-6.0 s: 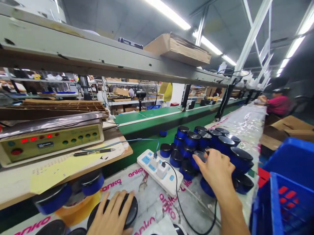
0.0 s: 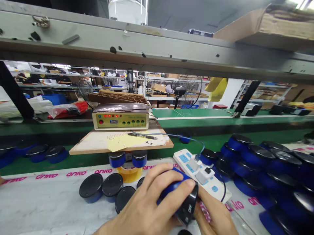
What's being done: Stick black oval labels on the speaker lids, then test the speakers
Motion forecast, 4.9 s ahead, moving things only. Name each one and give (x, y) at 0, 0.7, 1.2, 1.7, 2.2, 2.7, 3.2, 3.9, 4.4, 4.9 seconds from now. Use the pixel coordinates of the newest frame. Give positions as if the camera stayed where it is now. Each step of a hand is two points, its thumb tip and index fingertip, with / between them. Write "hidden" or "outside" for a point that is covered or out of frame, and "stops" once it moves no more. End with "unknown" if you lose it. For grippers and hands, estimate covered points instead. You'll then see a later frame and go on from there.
blue speaker with black lid: (179, 195) (172, 197) (167, 165) (167, 171) (164, 171) stops
blue speaker with black lid: hidden hidden hidden (261, 157) (186, 190) (172, 185) (172, 184) (173, 186) (151, 175) (149, 214)
black charging cable with plug: (224, 193) (238, 232) outside (251, 228) (211, 182) (200, 197) (194, 194) (221, 189) (219, 185) outside
left hand: (180, 207)/(190, 189) (180, 225)/(179, 181) (172, 173)/(169, 153) (172, 171)/(170, 162) (211, 234)/(187, 162) (168, 168)/(177, 170) (190, 198)/(175, 167) (164, 190)/(176, 187) (150, 183)/(160, 153) (146, 205)/(158, 205)

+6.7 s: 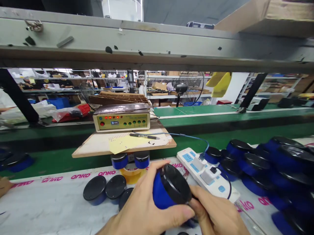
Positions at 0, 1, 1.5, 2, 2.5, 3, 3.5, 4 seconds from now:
blue speaker with black lid: (171, 188) (171, 188) (174, 206) (176, 218) hidden hidden hidden hidden
blue speaker with black lid: hidden hidden (268, 165) (253, 164) (188, 209) (171, 199) (173, 192) (178, 199)
black charging cable with plug: (230, 191) (229, 189) (233, 215) outside (222, 191) (211, 198) (200, 204) (226, 191)
left hand: (190, 211)/(172, 164) (175, 202)/(175, 193) unknown
right hand: (193, 195)/(184, 196) (188, 195)/(185, 199) (250, 177)/(242, 182) (246, 156)/(265, 163) (204, 215)/(213, 204) unknown

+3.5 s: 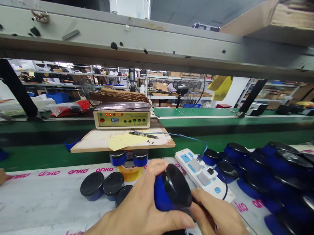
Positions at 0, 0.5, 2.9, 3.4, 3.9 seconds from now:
blue speaker with black lid: (172, 189) (177, 195) hidden hidden hidden
blue speaker with black lid: hidden hidden (168, 193) (149, 177) (148, 174)
black charging cable with plug: (197, 202) (224, 191) (197, 178) (183, 178) (171, 178)
left hand: (189, 223)/(171, 167) (184, 219)/(178, 208) (149, 157)/(174, 168) (144, 157)/(156, 154) (159, 191)/(146, 155)
right hand: (192, 200)/(186, 203) (189, 193)/(185, 201) (173, 215)/(170, 162) unknown

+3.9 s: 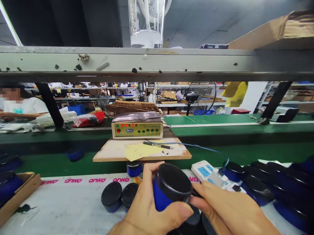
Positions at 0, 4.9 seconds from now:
black charging cable with plug: (196, 194) outside
left hand: (188, 206)/(166, 168) (215, 224)/(199, 177)
right hand: (201, 198)/(193, 195) outside

